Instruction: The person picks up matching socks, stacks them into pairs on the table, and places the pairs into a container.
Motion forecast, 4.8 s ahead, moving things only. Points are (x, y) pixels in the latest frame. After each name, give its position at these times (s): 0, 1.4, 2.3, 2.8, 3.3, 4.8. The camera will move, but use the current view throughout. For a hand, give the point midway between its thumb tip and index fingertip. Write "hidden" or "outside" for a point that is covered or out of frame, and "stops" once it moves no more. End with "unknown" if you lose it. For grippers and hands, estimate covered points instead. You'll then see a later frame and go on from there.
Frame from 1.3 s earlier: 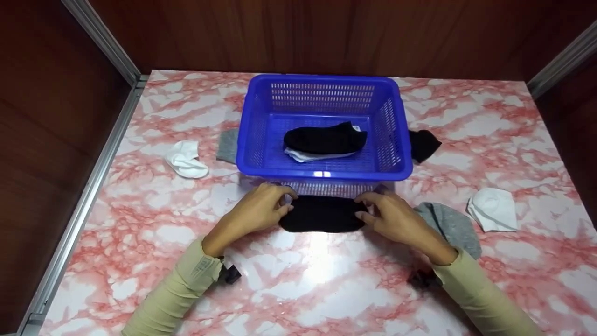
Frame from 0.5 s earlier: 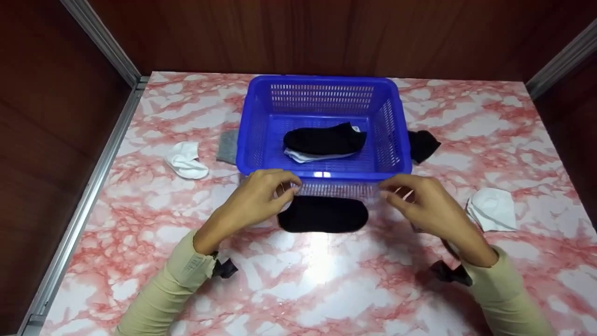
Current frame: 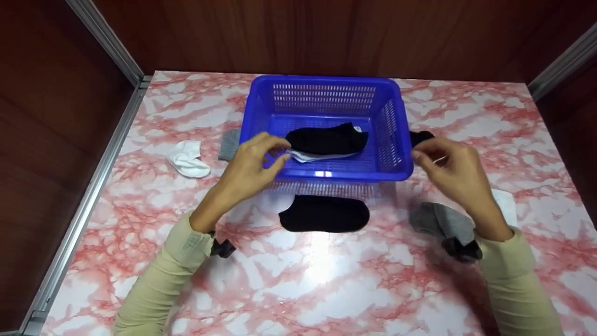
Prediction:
black ankle sock: (422, 138) (423, 144) (421, 141) (425, 133) (429, 128) (344, 201)
left hand: (294, 149) (262, 110) stops
right hand: (419, 149) (428, 137) (426, 144) (434, 135) (438, 131) (356, 202)

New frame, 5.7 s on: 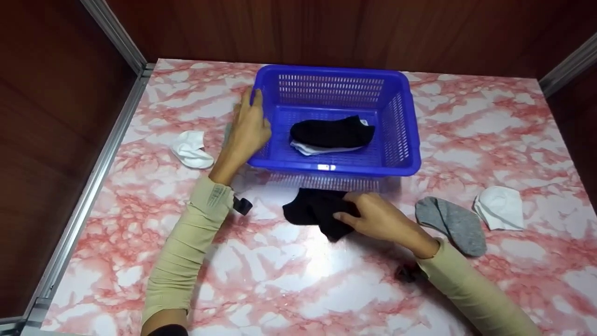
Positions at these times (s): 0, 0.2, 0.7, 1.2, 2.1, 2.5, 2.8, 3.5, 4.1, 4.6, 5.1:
black ankle sock: (333, 215) (336, 214) (340, 214) (336, 215) (331, 213) (334, 204) (333, 206) (339, 206) (342, 207) (340, 206) (333, 208)
left hand: (266, 100) (273, 99) (328, 173) (334, 196) (328, 197) (316, 195) (312, 192) (328, 213) (329, 203) (318, 195) (308, 199)
right hand: (344, 209) (350, 201) (363, 200) (349, 211) (346, 213) (364, 198) (364, 198) (364, 216) (367, 203) (373, 197) (367, 198)

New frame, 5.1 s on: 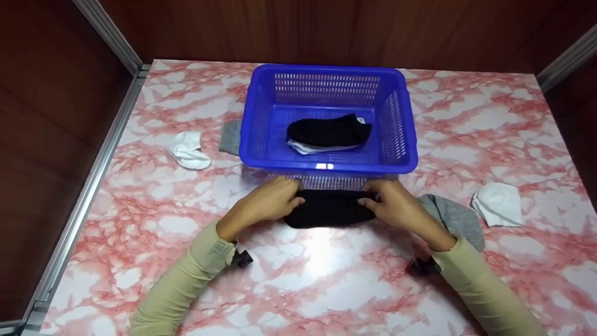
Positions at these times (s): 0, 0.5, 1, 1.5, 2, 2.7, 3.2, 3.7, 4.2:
black ankle sock: hidden hidden hidden hidden (325, 215) (325, 217) (332, 198) (333, 172) (335, 145)
black ankle sock: (330, 207) (325, 205) (323, 207) (328, 207) (327, 205) (331, 205) (334, 192) (338, 166) (334, 140)
left hand: (305, 198) (296, 196) (297, 202) (310, 195) (306, 194) (306, 193) (308, 179) (311, 154) (309, 129)
right hand: (365, 197) (364, 197) (361, 200) (358, 200) (365, 203) (371, 200) (381, 186) (387, 160) (380, 130)

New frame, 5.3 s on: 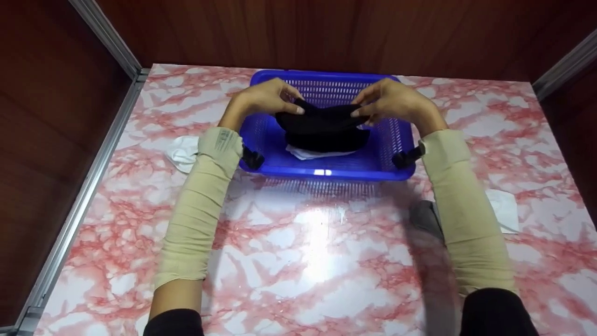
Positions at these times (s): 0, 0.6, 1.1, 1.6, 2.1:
black ankle sock: (323, 125) (324, 136) (326, 144) (326, 144) hidden
black ankle sock: (323, 119) (324, 129) (326, 138) stops
left hand: (308, 106) (304, 116) (303, 128) (303, 129) (299, 95)
right hand: (358, 109) (359, 119) (358, 133) (358, 132) (366, 109)

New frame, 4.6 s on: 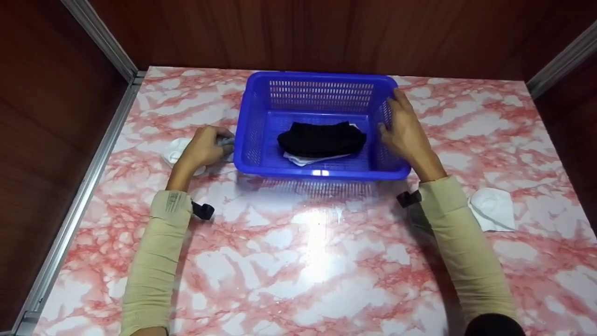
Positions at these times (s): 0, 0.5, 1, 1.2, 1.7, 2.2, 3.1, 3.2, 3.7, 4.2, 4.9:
grey ankle sock: (226, 145) (219, 142) (222, 138) (236, 145) (292, 202) (299, 223) (295, 225) (293, 225) (298, 233) (312, 220) (322, 226)
left hand: (240, 139) (226, 133) (231, 131) (242, 137) (299, 194) (305, 210) (300, 196) (300, 198) (294, 214) (289, 209) (299, 211)
right hand: (390, 108) (389, 108) (389, 109) (389, 109) (388, 109) (387, 108) (312, 216) (306, 222) (307, 224) (339, 216) (357, 212)

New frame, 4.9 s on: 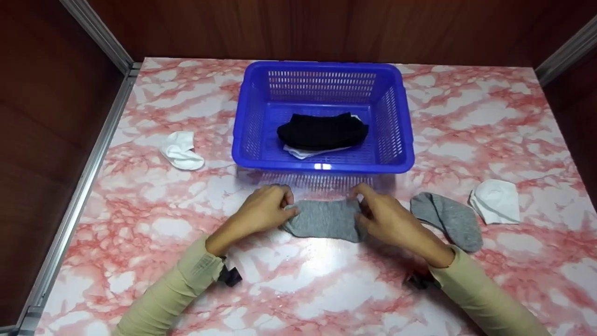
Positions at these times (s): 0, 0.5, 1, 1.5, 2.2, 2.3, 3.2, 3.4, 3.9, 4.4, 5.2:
grey ankle sock: (449, 218) (449, 218) (449, 218) (449, 218) (449, 218) (449, 218) (449, 218) (443, 228) (443, 232) (422, 232) (350, 237)
left hand: (300, 205) (299, 204) (307, 212) (307, 208) (302, 159) (298, 149) (265, 97) (265, 98) (253, 99) stops
right hand: (359, 205) (362, 212) (367, 211) (367, 211) (412, 186) (419, 184) (432, 200) (432, 203) (434, 210) (415, 207) (349, 209)

